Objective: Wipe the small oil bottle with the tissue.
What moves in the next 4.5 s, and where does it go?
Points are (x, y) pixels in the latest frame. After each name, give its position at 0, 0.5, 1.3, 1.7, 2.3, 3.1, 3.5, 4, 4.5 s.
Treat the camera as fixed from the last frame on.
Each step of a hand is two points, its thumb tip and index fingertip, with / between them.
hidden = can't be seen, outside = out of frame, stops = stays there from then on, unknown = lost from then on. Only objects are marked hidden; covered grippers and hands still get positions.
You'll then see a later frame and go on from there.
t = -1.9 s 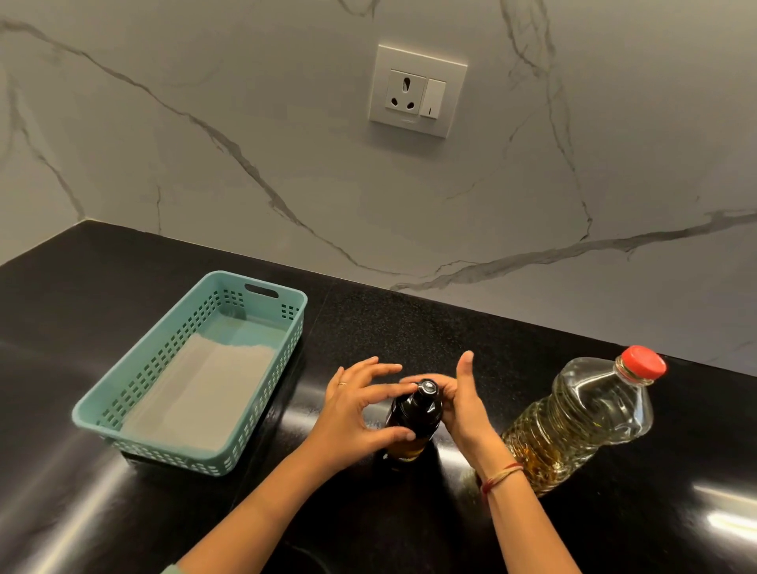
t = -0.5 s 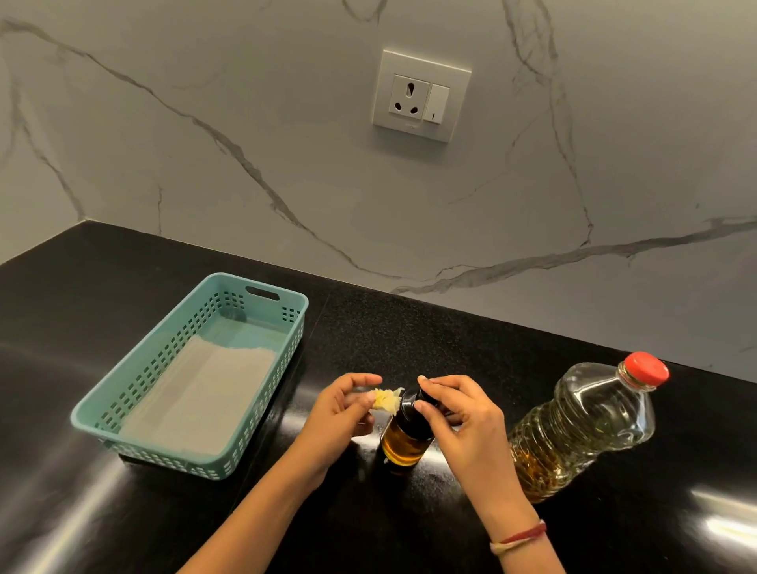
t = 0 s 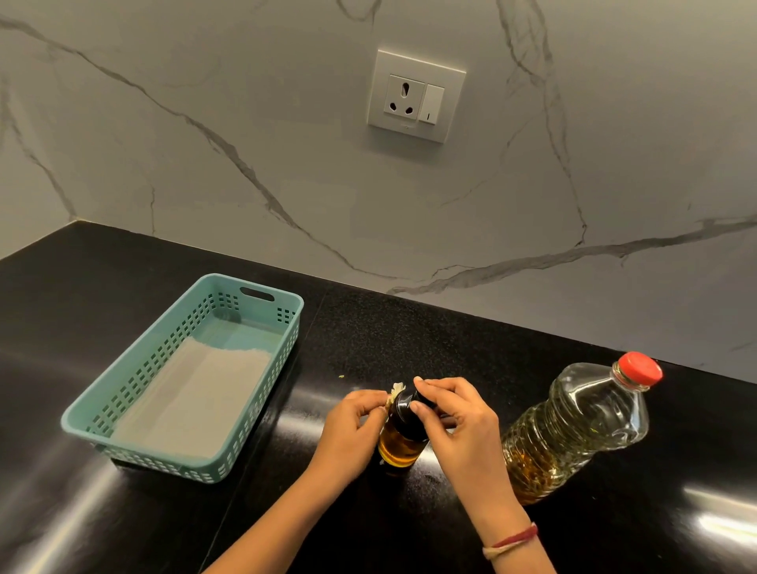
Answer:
crumpled yellowish tissue: (394, 395) (402, 388) (390, 407) (384, 417) (380, 440) (393, 411) (391, 436) (398, 442) (391, 455)
left hand: (384, 404)/(404, 404) (395, 395)/(411, 386) (374, 431)/(396, 418) (379, 422)/(398, 409) (379, 445)/(383, 433) (391, 422)/(393, 414) (393, 439)/(395, 431) (405, 441)/(410, 433) (392, 454)/(394, 444)

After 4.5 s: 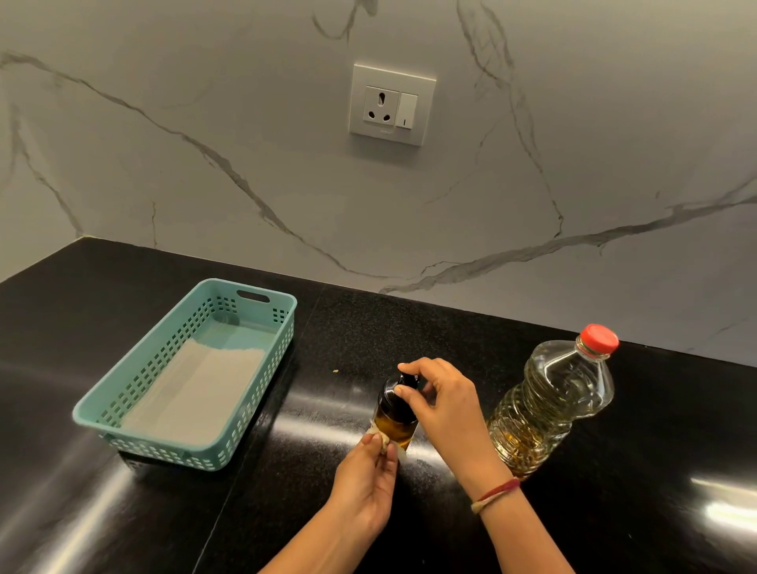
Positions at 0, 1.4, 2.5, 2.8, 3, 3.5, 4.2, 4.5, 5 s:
crumpled yellowish tissue: (382, 439) (403, 437) (410, 446) (421, 413) (417, 433) (426, 410) (402, 460) (367, 449) (414, 416)
left hand: (383, 438)/(385, 429) (415, 403)/(413, 379) (413, 404)/(411, 377) (415, 404)/(410, 376) (417, 402)/(410, 375) (417, 403)/(414, 375) (415, 401)/(409, 373) (415, 403)/(412, 376) (407, 400)/(395, 362)
right hand: (396, 387)/(396, 365) (403, 457)/(396, 436) (406, 445)/(406, 442) (426, 424)/(421, 413) (412, 438)/(413, 427) (427, 408)/(421, 397) (398, 452)/(399, 455) (378, 448)/(375, 447) (418, 420)/(422, 408)

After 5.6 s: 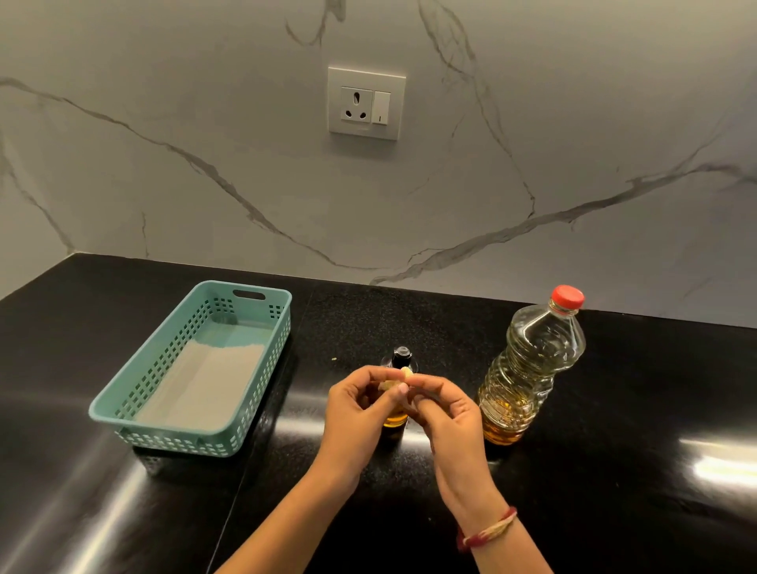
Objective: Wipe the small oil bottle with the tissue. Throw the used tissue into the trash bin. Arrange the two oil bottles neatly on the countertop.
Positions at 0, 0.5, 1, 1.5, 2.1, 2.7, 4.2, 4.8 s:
crumpled yellowish tissue: (403, 378) (424, 395) (565, 492) outside outside outside hidden hidden
left hand: (406, 389)/(406, 377) (427, 402)/(419, 389) (562, 492)/(535, 446) outside outside outside (495, 451)/(496, 440) (518, 426)/(478, 374)
right hand: (415, 398)/(404, 379) (432, 394)/(413, 374) (567, 460)/(542, 441) outside outside outside (558, 453)/(516, 445) (520, 403)/(548, 375)

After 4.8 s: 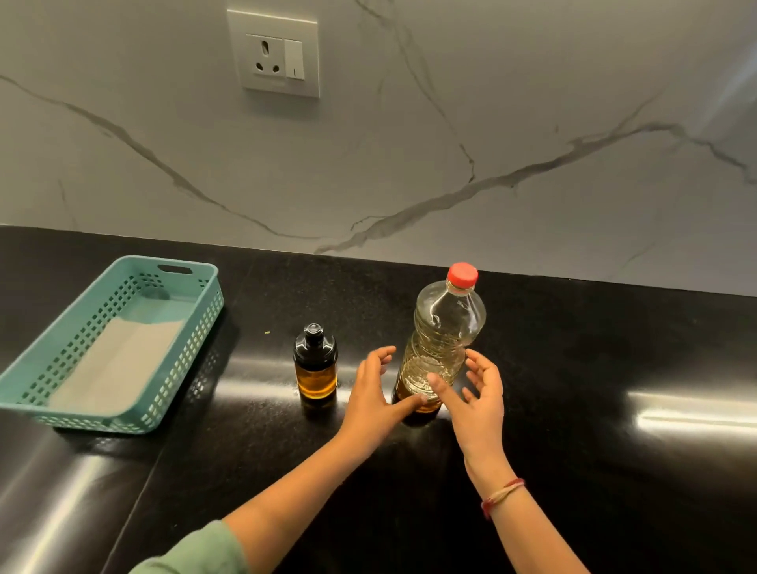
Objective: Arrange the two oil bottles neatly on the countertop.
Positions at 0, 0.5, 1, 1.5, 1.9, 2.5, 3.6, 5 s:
small oil bottle with black top: (316, 365) (316, 365) (316, 365) (316, 365) (316, 365) (316, 365) (319, 362) (346, 254)
large clear oil bottle with red cap: (440, 341) (441, 336) (430, 284) (424, 227) (419, 217) (419, 226) stops
left hand: (429, 398)/(398, 348) (446, 383)/(423, 333) (438, 328)/(411, 288) (430, 266)/(406, 241) (426, 254)/(404, 234) (438, 307)/(401, 270) (331, 395)/(303, 351) (351, 269)/(343, 244)
right hand: (425, 377)/(461, 348) (407, 382)/(440, 340) (403, 329)/(430, 293) (404, 269)/(423, 242) (402, 260)/(423, 229) (415, 302)/(442, 271) (294, 391)/(334, 334) (330, 269)/(343, 242)

